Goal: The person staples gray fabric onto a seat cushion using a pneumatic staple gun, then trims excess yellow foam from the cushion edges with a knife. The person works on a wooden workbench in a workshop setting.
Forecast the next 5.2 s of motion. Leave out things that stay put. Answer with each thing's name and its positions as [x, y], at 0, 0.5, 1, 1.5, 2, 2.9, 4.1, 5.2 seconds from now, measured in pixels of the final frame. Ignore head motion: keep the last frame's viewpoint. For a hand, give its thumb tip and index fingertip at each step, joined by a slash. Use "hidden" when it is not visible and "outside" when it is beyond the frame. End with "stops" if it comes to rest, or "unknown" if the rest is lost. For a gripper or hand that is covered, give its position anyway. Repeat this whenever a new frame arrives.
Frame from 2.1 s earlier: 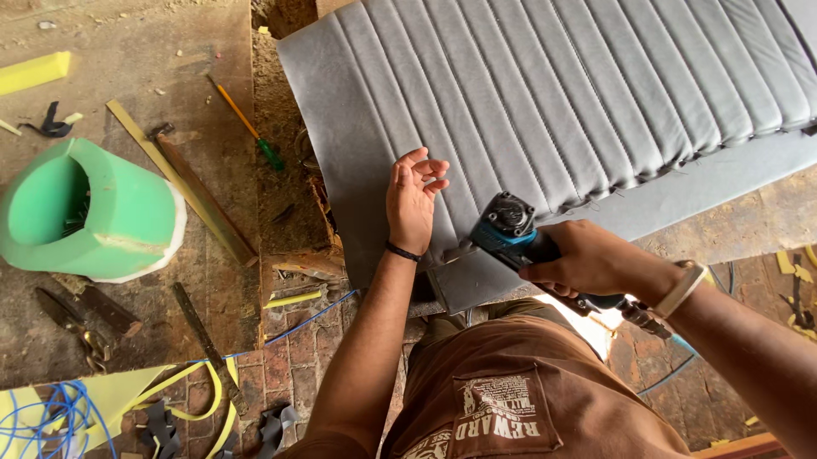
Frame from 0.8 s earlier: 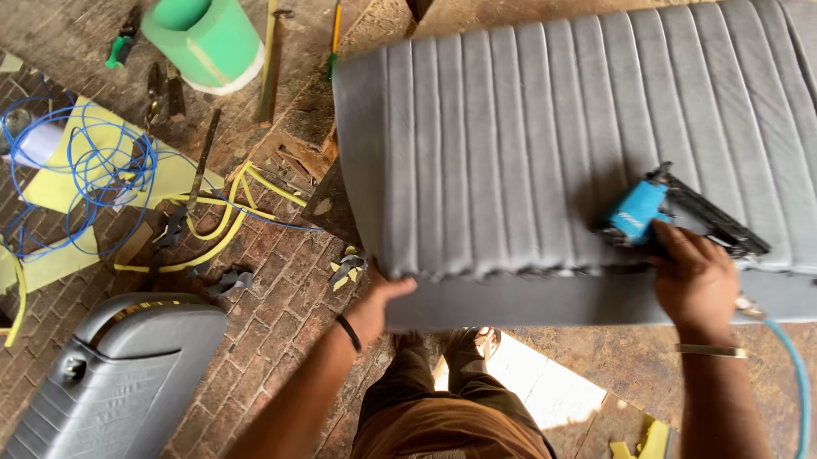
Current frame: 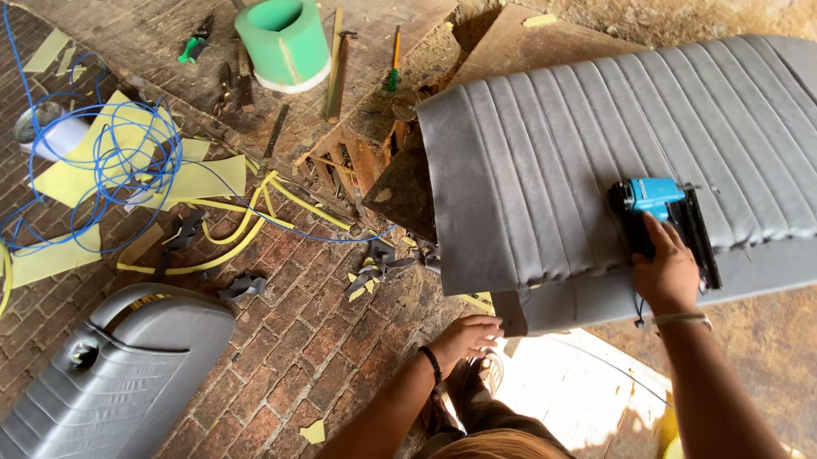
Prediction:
blue pneumatic staple gun: [664, 223] [632, 162] [593, 126] stops
large gray ribbed seat cushion: [638, 179] [638, 179] [638, 179] [638, 179] [619, 199] [654, 226] [626, 246] [626, 246]
small round shiny tin: hidden [411, 103] [411, 103] [411, 103] [411, 103] [411, 103] [427, 115] [423, 102]
left hand: [492, 324]/[500, 317] [433, 293]/[441, 291] [414, 214]/[421, 216] [452, 151]/[451, 135] [471, 144]/[474, 138] [457, 242]/[456, 238] [428, 138]/[430, 104] [420, 137]/[428, 100]
right hand: [635, 257]/[647, 214] [624, 207]/[632, 168] [575, 192]/[582, 175] [507, 192]/[515, 174] [506, 195]/[517, 176] [513, 286]/[550, 247] [427, 120]/[444, 128] [431, 122]/[437, 122]

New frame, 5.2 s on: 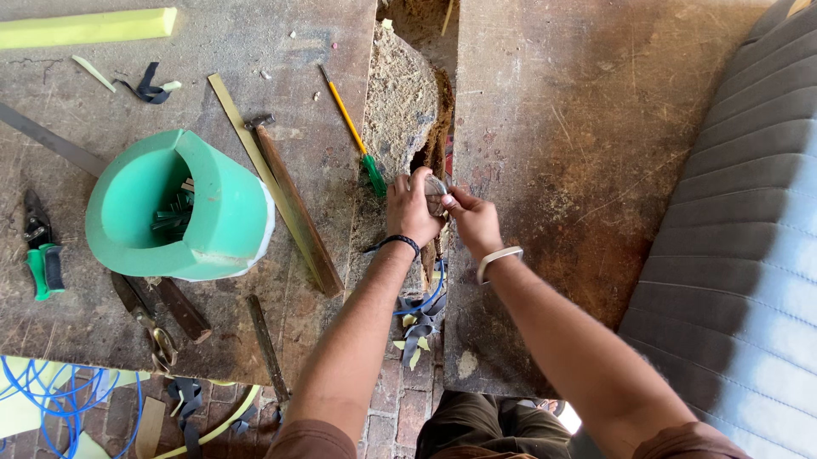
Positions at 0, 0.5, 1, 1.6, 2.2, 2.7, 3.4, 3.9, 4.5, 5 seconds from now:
left hand: [438, 219]/[427, 168] [432, 225]/[426, 171] [434, 226]/[427, 172] [450, 198]/[422, 168] [451, 200]/[425, 165] [403, 277]/[395, 256] outside outside outside outside
right hand: [448, 199]/[450, 189] [452, 196]/[442, 182] [451, 194]/[445, 184] [445, 188]/[441, 182] [464, 197]/[461, 190] [456, 293]/[453, 269] outside outside outside outside

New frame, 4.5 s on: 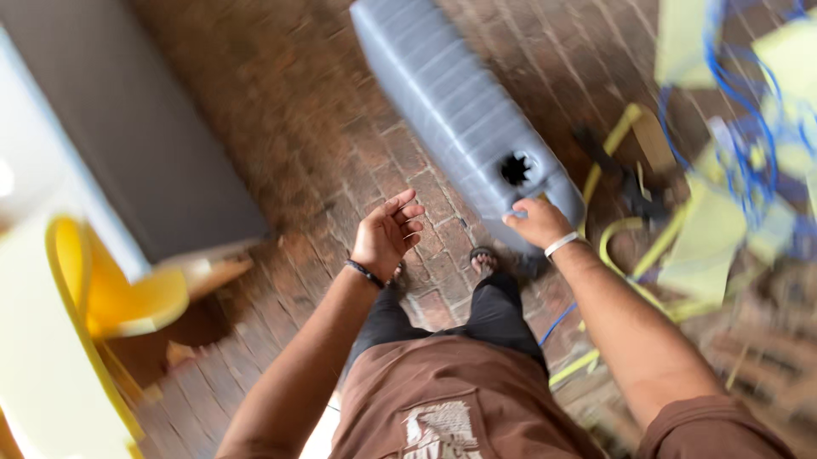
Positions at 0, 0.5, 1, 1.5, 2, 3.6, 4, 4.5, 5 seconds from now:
gray upholstered armrest with gold trim: [462, 121] [456, 103] [437, 108] [415, 223] [327, 371] [210, 429] outside [327, 443] [331, 388]
left hand: [393, 202]/[411, 193] [411, 300]/[414, 288] [474, 370]/[473, 359] [461, 321]/[398, 343] outside outside outside [389, 368]/[399, 351] [392, 357]/[395, 333]
right hand: [502, 220]/[514, 207] [506, 210]/[505, 181] [494, 195]/[498, 175] [356, 176]/[377, 185] [280, 332]/[296, 345] outside outside unknown

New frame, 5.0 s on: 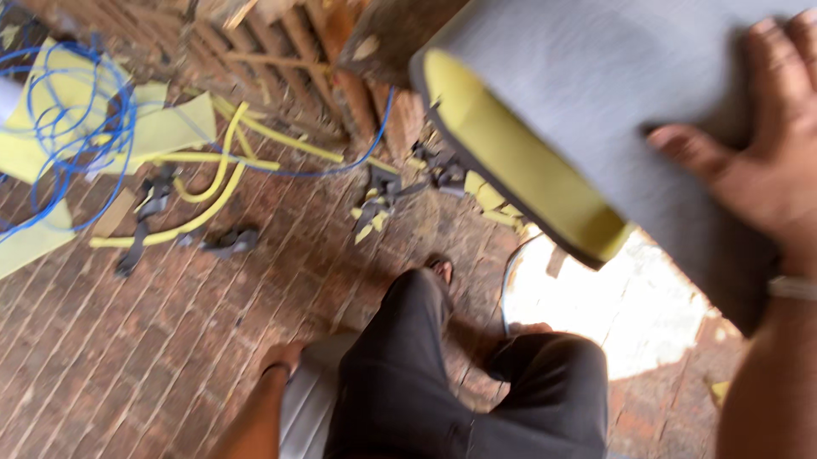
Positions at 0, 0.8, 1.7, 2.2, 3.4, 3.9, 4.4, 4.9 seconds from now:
large gray ribbed seat cushion: [638, 89] [638, 89] outside [710, 25] [706, 37] stops
gray upholstered armrest with gold trim: [313, 402] [336, 349] stops
left hand: [310, 334]/[299, 342] [335, 304]/[325, 307] [468, 159]/[440, 168] [345, 160]/[349, 169] [734, 337]/[743, 289] [798, 251]/[774, 242] outside/[804, 264] outside
right hand: [625, 143]/[727, 20] [647, 131]/[734, 33] [733, 200]/[790, 116] [643, 166]/[703, 109] [768, 315]/[722, 302] [758, 305]/[714, 303] [745, 305]/[704, 298] outside/[799, 313]

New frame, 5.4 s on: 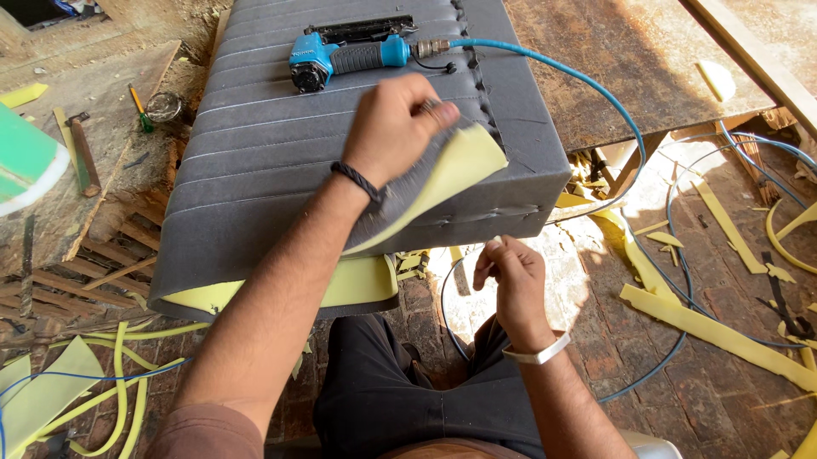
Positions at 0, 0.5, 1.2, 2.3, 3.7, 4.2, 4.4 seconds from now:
large gray ribbed seat cushion: [347, 117] [347, 117] [347, 117] [379, 98] [410, 117] [413, 113] [417, 106]
small yellow foam scrap: hidden hidden [452, 254] hidden [477, 267] stops
left hand: [461, 109]/[443, 113] [486, 189]/[477, 186] [443, 122]/[431, 118] [247, 266]/[247, 254] [321, 265]/[321, 269] [316, 235]/[314, 238] [308, 220]/[306, 223]
right hand: [492, 238]/[484, 260] [491, 214]/[472, 238] [445, 266]/[469, 223] [515, 129]/[531, 107] [331, 283]/[343, 289] [348, 271]/[358, 288] [352, 268]/[358, 283]

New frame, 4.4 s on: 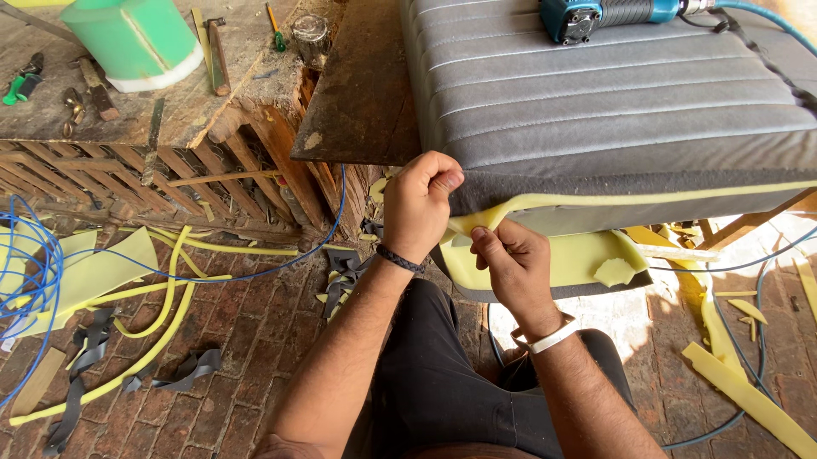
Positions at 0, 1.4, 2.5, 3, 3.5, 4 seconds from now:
large gray ribbed seat cushion: [613, 83] [619, 78] [632, 72] [623, 77] [637, 69] [616, 63]
left hand: [457, 171]/[453, 173] [482, 140]/[476, 141] [586, 149]/[579, 148] [624, 142]/[580, 144] [651, 172]/[635, 162] [572, 85]/[556, 82]
right hand: [479, 233]/[478, 251] [500, 219]/[485, 237] [581, 199]/[555, 216] [601, 200]/[580, 223] [601, 188]/[582, 190] [553, 190]/[546, 187]

